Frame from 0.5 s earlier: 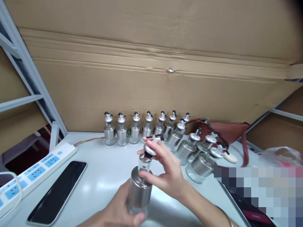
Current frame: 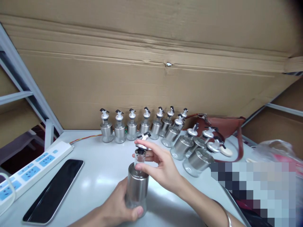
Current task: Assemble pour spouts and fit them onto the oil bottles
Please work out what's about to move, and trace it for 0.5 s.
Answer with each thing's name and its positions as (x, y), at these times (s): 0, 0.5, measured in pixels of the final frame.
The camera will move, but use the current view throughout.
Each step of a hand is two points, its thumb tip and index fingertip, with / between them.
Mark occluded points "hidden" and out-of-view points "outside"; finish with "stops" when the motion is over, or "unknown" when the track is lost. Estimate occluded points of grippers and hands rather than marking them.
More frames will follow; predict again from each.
silver and black pour spout: (142, 145) (144, 153)
right hand: (135, 169)/(135, 143) (139, 165)/(135, 156)

